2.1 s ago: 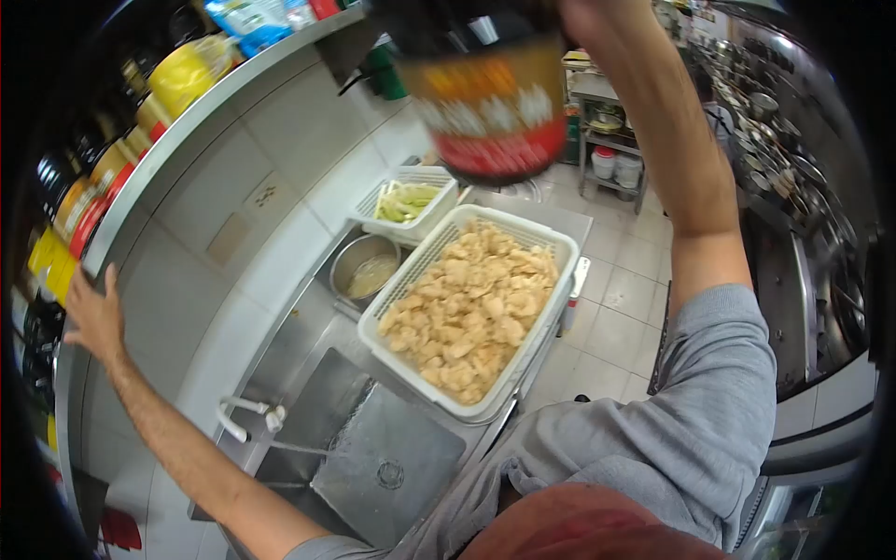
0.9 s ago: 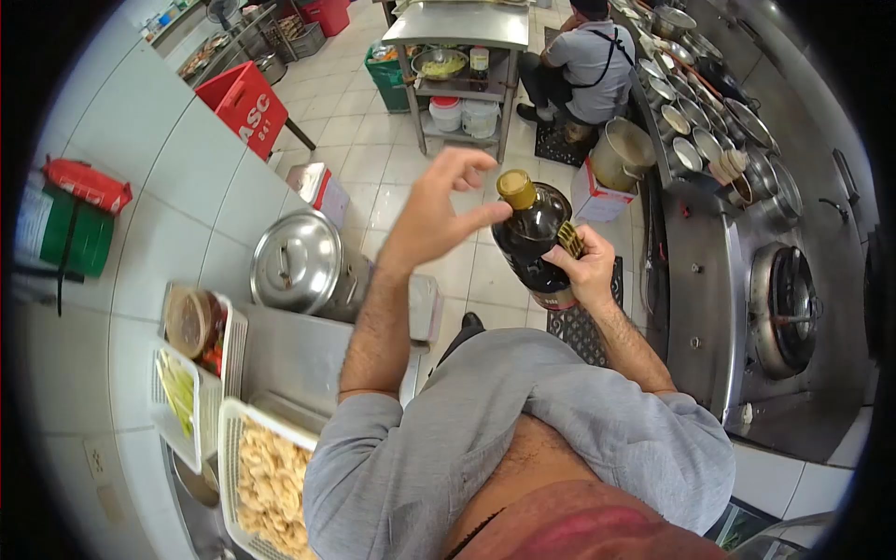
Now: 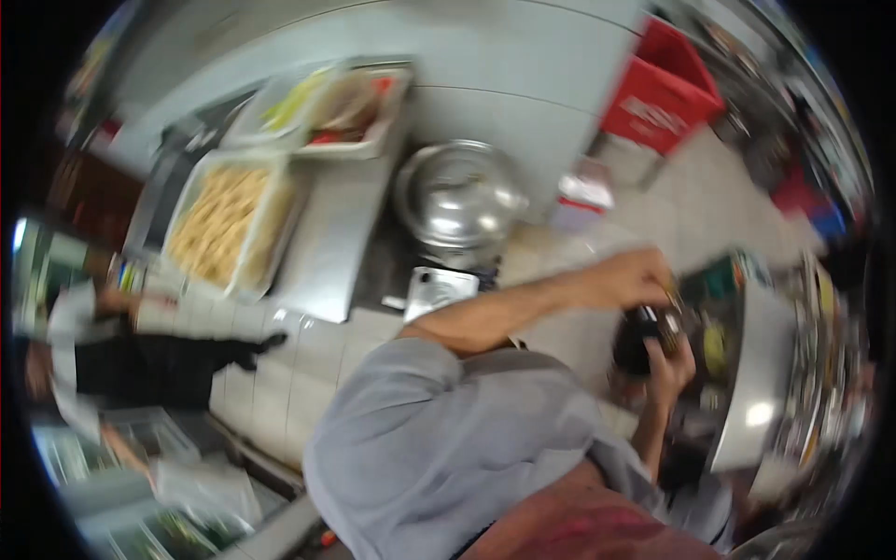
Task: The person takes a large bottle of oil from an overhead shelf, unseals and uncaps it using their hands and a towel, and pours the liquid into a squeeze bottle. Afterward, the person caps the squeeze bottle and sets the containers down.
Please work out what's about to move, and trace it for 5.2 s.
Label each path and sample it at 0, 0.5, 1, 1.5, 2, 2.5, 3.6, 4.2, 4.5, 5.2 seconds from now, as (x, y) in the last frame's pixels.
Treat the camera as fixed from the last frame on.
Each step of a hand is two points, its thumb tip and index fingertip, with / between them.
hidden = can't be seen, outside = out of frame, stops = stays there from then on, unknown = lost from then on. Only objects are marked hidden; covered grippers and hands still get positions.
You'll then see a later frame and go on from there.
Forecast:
large dark oil bottle: (644, 340) (726, 210) (761, 180) (774, 159) (793, 155) (810, 179) (824, 178) (835, 187) (843, 191) (854, 215)
gold plastic cap seal: (667, 262) (728, 184) (759, 159) (779, 146) (798, 148) (810, 166) (825, 174) (839, 188) (847, 194) (856, 215)
left hand: (661, 305)/(660, 295) (734, 189)/(733, 166) (767, 165)/(763, 154) (783, 151)/(781, 144) (798, 150)/(799, 147) (811, 166)/(810, 162) (826, 175)/(826, 175) (835, 183)/(831, 184) (842, 187)/(840, 191) (852, 211)/(852, 209)
right hand: (649, 339)/(659, 327) (718, 229)/(726, 235) (754, 185)/(760, 191) (772, 161)/(773, 167) (787, 149)/(785, 153) (802, 167)/(800, 173) (821, 172)/(819, 176) (834, 183)/(833, 183) (842, 185)/(840, 185) (856, 216)/(853, 217)

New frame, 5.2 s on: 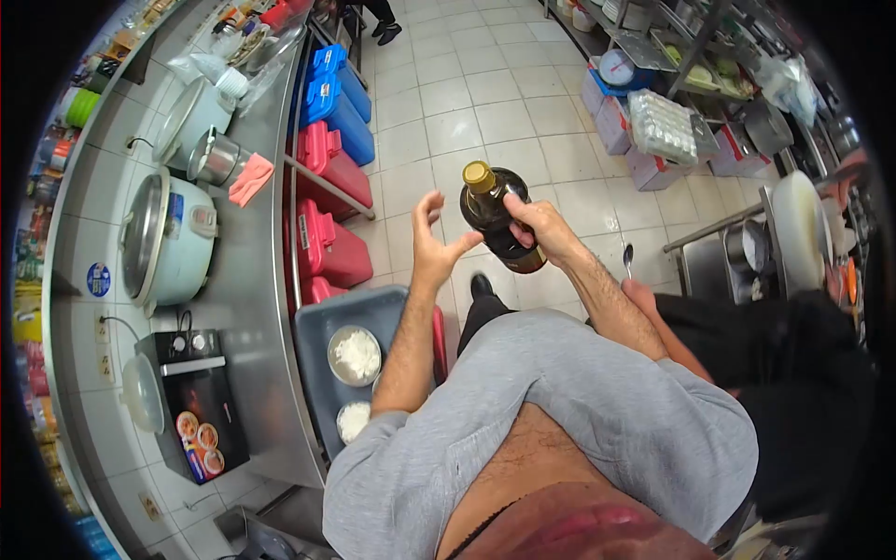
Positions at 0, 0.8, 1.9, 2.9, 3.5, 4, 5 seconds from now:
large dark oil bottle: (501, 217) (483, 19) outside outside outside stops
gold plastic cap seal: (479, 176) (478, 11) outside outside outside outside outside
left hand: (474, 230)/(438, 204) (491, 8)/(488, 2) outside outside outside outside outside
right hand: (505, 199)/(518, 234) (496, 6)/(495, 28) outside outside outside outside outside

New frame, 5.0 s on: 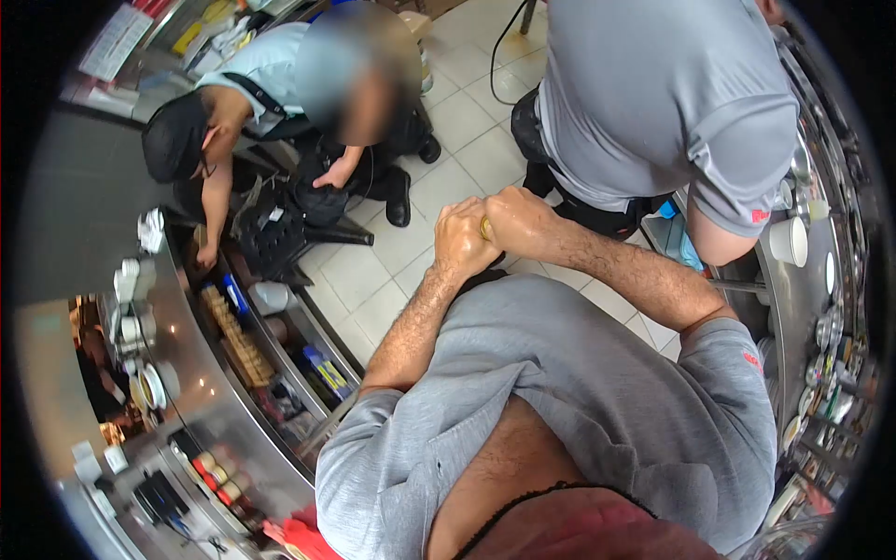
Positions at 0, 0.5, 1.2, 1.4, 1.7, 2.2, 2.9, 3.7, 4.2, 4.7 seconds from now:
large dark oil bottle: (491, 252) (444, 126) (451, 24) (464, 7) outside outside outside outside outside outside
gold plastic cap seal: (487, 228) (438, 100) (451, 8) outside outside outside hidden hidden hidden hidden
left hand: (502, 225)/(495, 216) (460, 111)/(452, 102) (460, 21)/(460, 12) (478, 3)/outside outside outside unknown
right hand: (496, 227)/(498, 223) (450, 82)/(453, 91) (455, 10)/(462, 14) outside outside outside unknown

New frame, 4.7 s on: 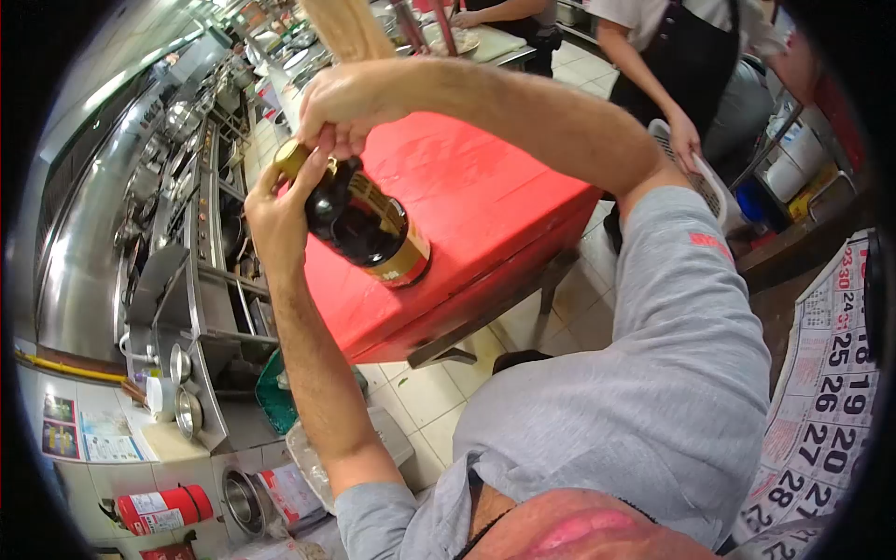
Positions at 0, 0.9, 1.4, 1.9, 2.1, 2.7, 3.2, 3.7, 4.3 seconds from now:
large dark oil bottle: (361, 220) (262, 249) (249, 220) (237, 204) (233, 196) (233, 179) stops
gold plastic cap seal: (293, 157) (253, 169) (244, 154) (230, 153) (230, 149) (219, 144) (219, 143) (221, 142) (223, 118)
left hand: (317, 153)/(307, 145) (241, 202)/(253, 172) (232, 183)/(249, 160) (223, 175)/(237, 159) (221, 169)/(231, 157) (215, 158)/(223, 152) (219, 186)/(229, 136) (228, 182)/(226, 138) (231, 174)/(232, 136)
right hand: (304, 144)/(316, 146) (239, 185)/(243, 200) (223, 175)/(229, 186) (212, 171)/(217, 179) (223, 168)/(223, 179) (236, 210)/(233, 219) (206, 159)/(212, 152) (208, 153)/(216, 148) (214, 129)/(223, 131)

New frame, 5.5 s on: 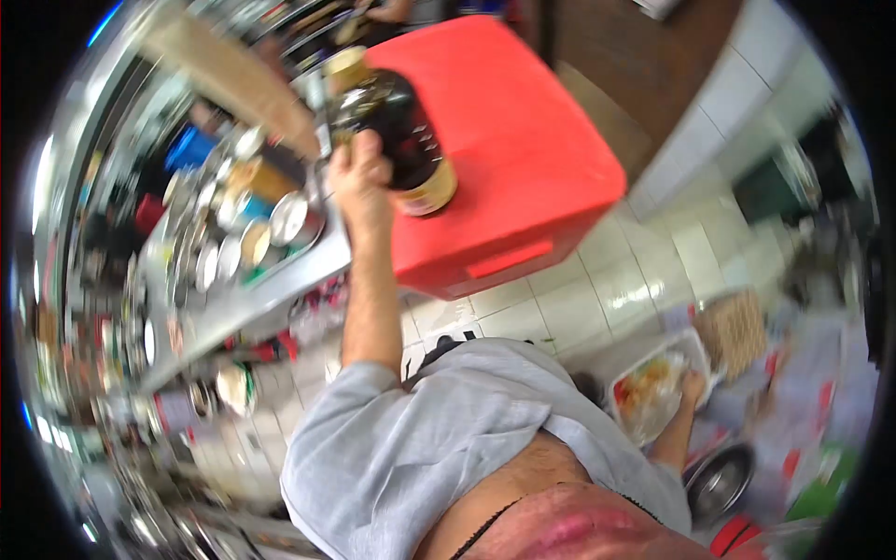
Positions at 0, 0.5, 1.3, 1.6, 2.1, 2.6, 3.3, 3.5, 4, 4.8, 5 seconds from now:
large dark oil bottle: (392, 137) (220, 319) (165, 391) (152, 367) (145, 349) (142, 347) (149, 349) (149, 342) (152, 310) (172, 209) (191, 178)
yellow and white striped towel: (231, 77) (231, 77) (231, 77) (231, 77) (231, 77) (231, 77) (231, 77) (270, 109) (294, 85) (237, 103) (154, 116)
left hand: (360, 136)/(362, 142) (197, 329)/(211, 330) (160, 396)/(165, 398) (145, 372)/(153, 376) (140, 351)/(145, 350) (138, 346)/(133, 344) (131, 359)/(139, 353) (128, 353)/(135, 342) (131, 326)/(144, 304) (149, 202)/(164, 205) (169, 159)/(182, 168)
right hand: (683, 371)/(690, 370) (434, 236)/(439, 217) (177, 342)/(175, 337) (143, 344)/(141, 338) (135, 348)/(128, 336) (144, 335)/(139, 323) (244, 133)/(260, 117) (273, 111)/(286, 92) (282, 91)/(301, 74) (238, 55)/(237, 48) (167, 113)/(167, 112)

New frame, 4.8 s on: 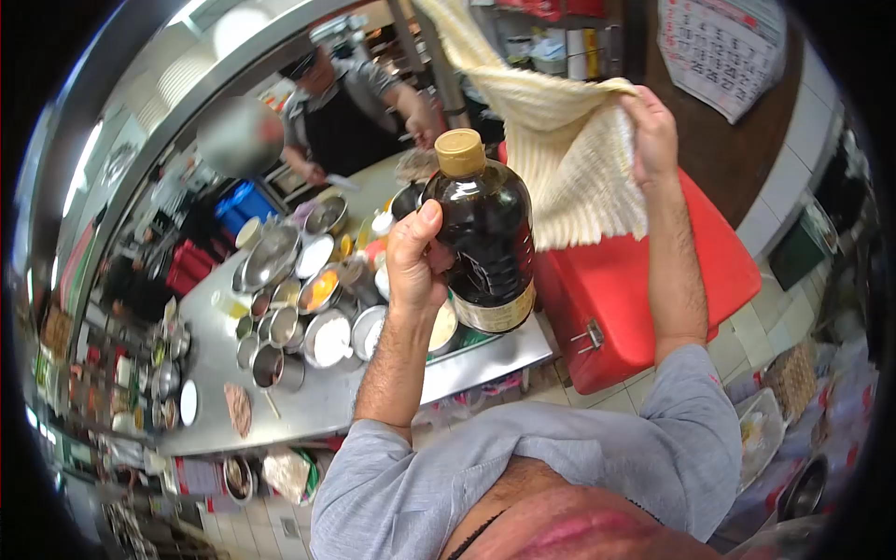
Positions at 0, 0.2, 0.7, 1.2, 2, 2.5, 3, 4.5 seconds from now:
large dark oil bottle: (483, 235) (553, 203) (598, 216) (607, 217) (595, 212) (590, 213) (594, 214) (626, 199)
yellow and white striped towel: (553, 140) (521, 80) (545, 97) (538, 116) (526, 126) (516, 131) (516, 121) (463, 74)
left hand: (424, 204)/(444, 224) (517, 156)/(518, 182) (585, 177)/(583, 196) (595, 182)/(586, 205) (591, 181)/(584, 203) (586, 183)/(582, 203) (583, 183)/(577, 203) (597, 112)/(604, 117)
right hand: (619, 94)/(612, 86) (622, 104)/(599, 98) (630, 138)/(626, 131) (653, 142)/(632, 137) (624, 145)/(619, 143) (618, 145)/(611, 138) (605, 130)/(601, 133) (629, 134)/(639, 115)

